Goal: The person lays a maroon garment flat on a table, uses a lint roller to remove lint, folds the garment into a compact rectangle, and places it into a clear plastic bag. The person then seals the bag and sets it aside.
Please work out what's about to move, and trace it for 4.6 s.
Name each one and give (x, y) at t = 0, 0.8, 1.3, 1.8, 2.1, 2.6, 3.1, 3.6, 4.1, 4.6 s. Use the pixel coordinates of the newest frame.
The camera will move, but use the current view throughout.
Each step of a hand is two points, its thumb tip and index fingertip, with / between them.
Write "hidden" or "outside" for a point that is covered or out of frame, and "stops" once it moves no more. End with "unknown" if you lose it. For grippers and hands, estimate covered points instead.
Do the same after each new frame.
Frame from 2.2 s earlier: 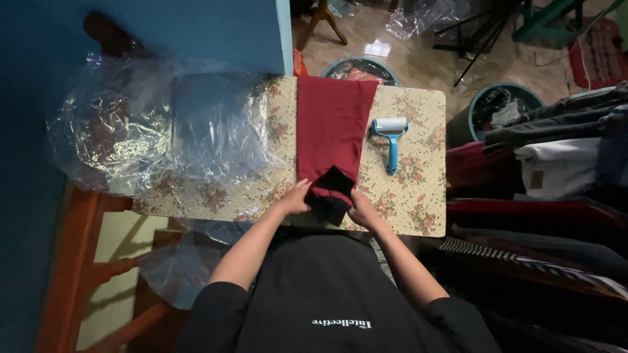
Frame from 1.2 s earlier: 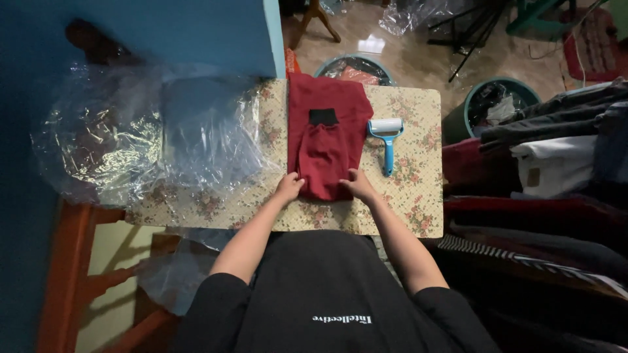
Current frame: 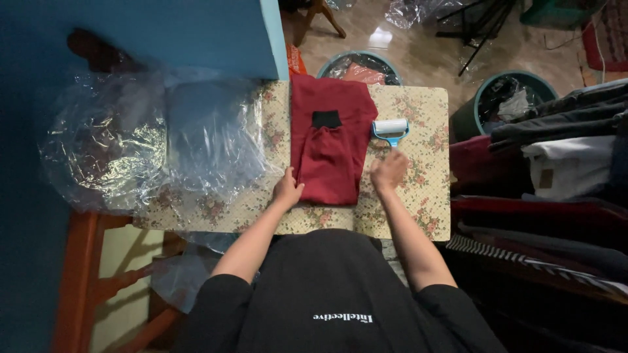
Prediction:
blue lint roller: (392, 141) (329, 171) (330, 156) (343, 148) (393, 143) stops
left hand: (303, 185)/(292, 169) (317, 225)/(322, 207) (320, 218)/(331, 202) (322, 217)/(329, 201) (309, 206)/(317, 178) (309, 193)/(316, 183) (314, 206)/(308, 204) (324, 181)/(322, 174) (305, 143)/(300, 165) (308, 170)/(304, 169)
right hand: (379, 160)/(394, 147) (327, 192)/(330, 183) (329, 179)/(334, 168) (338, 169)/(345, 158) (383, 164)/(392, 158) (342, 185)/(329, 170) (332, 210)/(333, 206) (332, 217)/(337, 218) (333, 146)/(336, 143) (335, 153)/(330, 140)

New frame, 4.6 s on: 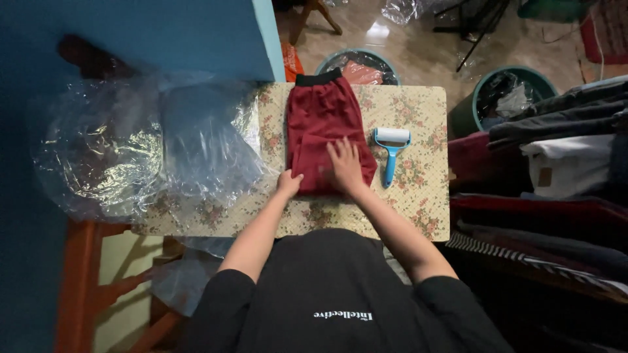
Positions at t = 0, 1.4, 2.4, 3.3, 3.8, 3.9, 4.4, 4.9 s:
maroon pants with black cuffs: (328, 133) (327, 135) (325, 130) (321, 151) (321, 155) (322, 151) (324, 151) (327, 151)
blue lint roller: (392, 150) (342, 175) (324, 147) (391, 159) (391, 159) (391, 159) (391, 159) (401, 161)
left hand: (304, 173)/(300, 171) (318, 212)/(321, 182) (317, 204)/(324, 194) (313, 191)/(313, 183) (285, 146)/(284, 159) (292, 147)/(287, 157) (292, 162)/(282, 161) (315, 192)/(318, 173)
right hand: (331, 157)/(325, 143) (338, 187)/(344, 181) (324, 156)/(328, 152) (332, 192)/(325, 189) (338, 137)/(336, 131) (342, 125)/(338, 114) (341, 179)/(351, 157) (389, 176)/(413, 153)

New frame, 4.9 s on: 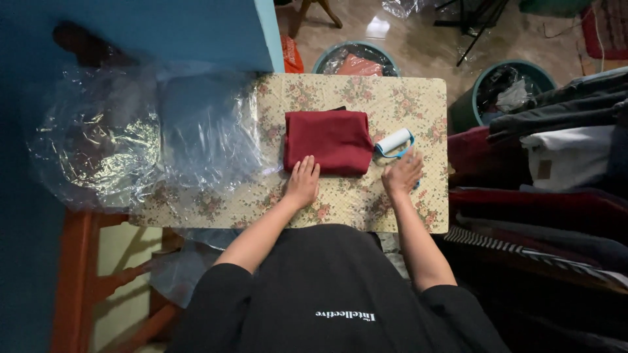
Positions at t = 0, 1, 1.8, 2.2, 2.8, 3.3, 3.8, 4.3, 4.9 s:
blue lint roller: (402, 153) (316, 156) (335, 168) (339, 123) (351, 147) (393, 145) (387, 145) stops
left hand: (315, 184)/(318, 165) (310, 195)/(315, 172) (322, 200)/(329, 179) (321, 202)/(324, 183) (330, 202)/(335, 179) (309, 205)/(306, 198) (223, 198)/(219, 194) (200, 200)/(191, 197) (209, 196)/(206, 197)
right hand: (389, 168)/(414, 145) (314, 173)/(319, 166) (334, 185)/(338, 174) (338, 139)/(343, 130) (350, 164)/(353, 153) (389, 161)/(396, 157) (250, 187)/(241, 169) (215, 191)/(195, 168) (235, 166)/(235, 167)

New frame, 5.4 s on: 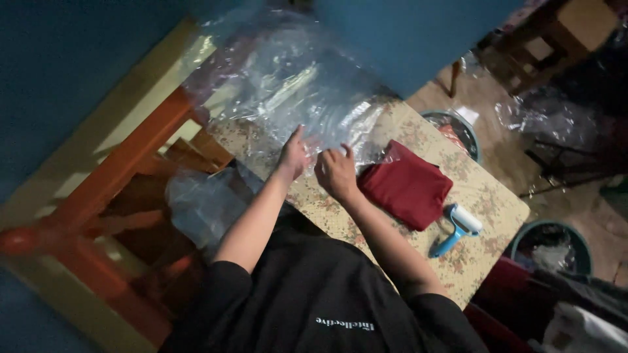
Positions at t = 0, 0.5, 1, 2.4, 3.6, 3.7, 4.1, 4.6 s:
clear plastic bag: (329, 126) (380, 194) (411, 190) (411, 196) (400, 200) (400, 201) (390, 199) (404, 185)
left hand: (304, 123)/(310, 126) (366, 174)/(372, 171) (391, 177)/(390, 174) (387, 202)/(415, 184) (371, 215)/(372, 219) (365, 214)/(367, 217) (387, 233)/(400, 200) (405, 189)/(404, 185)
right hand: (321, 164)/(320, 163) (405, 194)/(437, 191) (431, 222)/(430, 222) (454, 199)/(464, 194) (447, 198)/(455, 189) (462, 202)/(442, 187) (413, 195)/(411, 196) (424, 195)/(413, 200)

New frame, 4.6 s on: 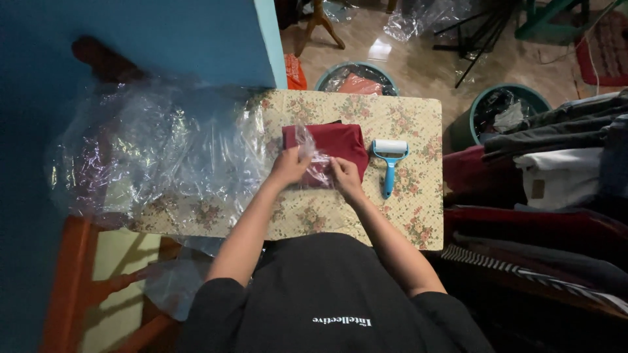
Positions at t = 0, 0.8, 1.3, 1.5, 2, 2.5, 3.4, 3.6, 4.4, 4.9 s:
maroon pants with black cuffs: (326, 153) (320, 153) (322, 172) (322, 178) (314, 175) (378, 148) (334, 176) (328, 186) (331, 181) (342, 174)
clear plastic bag: (309, 162) (280, 164) (287, 176) (290, 173) (287, 180) (296, 172) (296, 167) (291, 161) (310, 159) (325, 149)
left hand: (312, 165)/(311, 161) (266, 147)/(269, 149) (281, 161)/(277, 147) (280, 149)/(275, 142) (283, 138)/(285, 142) (306, 134)/(306, 138) (318, 121)/(311, 125) (337, 133)/(332, 132) (333, 123)/(329, 122) (336, 141)/(337, 134)
right hand: (331, 158)/(326, 168) (323, 156)/(328, 123) (332, 171)/(333, 148) (333, 181)/(338, 161) (321, 191)/(326, 161) (369, 175)/(386, 149) (358, 200)/(351, 174) (347, 203)/(343, 175) (347, 204)/(342, 178) (349, 193)/(360, 164)

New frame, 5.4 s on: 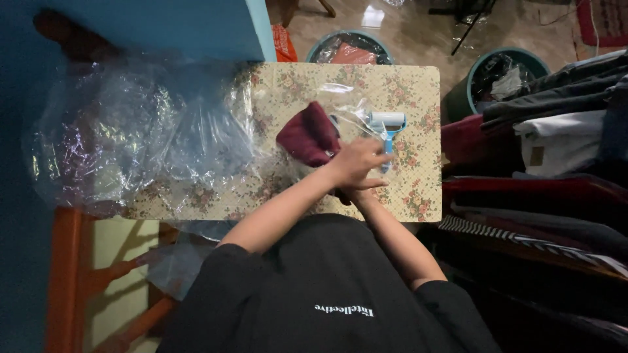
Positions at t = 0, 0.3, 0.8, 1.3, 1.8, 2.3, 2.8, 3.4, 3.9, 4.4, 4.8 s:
maroon pants with black cuffs: (314, 139) (322, 143) (316, 153) (307, 133) (308, 138) (306, 139) (304, 141) (305, 143) (305, 142) (308, 149) (311, 148)
clear plastic bag: (332, 132) (329, 140) (323, 149) (320, 136) (318, 143) (317, 146) (315, 147) (314, 148) (317, 147) (317, 146) (316, 141)
left hand: (388, 184)/(392, 160) (308, 139)/(280, 136) (296, 153)/(284, 152) (304, 160)/(291, 157) (297, 170)/(286, 162) (288, 174)/(276, 168) (304, 185)/(300, 159) (291, 172)/(280, 149) (286, 165)/(263, 135) (273, 147)/(272, 125) (268, 137)/(263, 155)
right hand: (330, 170)/(338, 152) (331, 164)/(344, 140) (324, 180)/(334, 150) (306, 166)/(310, 136) (348, 200)/(344, 193) (354, 179)/(368, 155) (317, 172)/(324, 144) (325, 164)/(344, 142) (368, 159)/(369, 158) (372, 144)/(375, 122) (374, 131)/(375, 128)

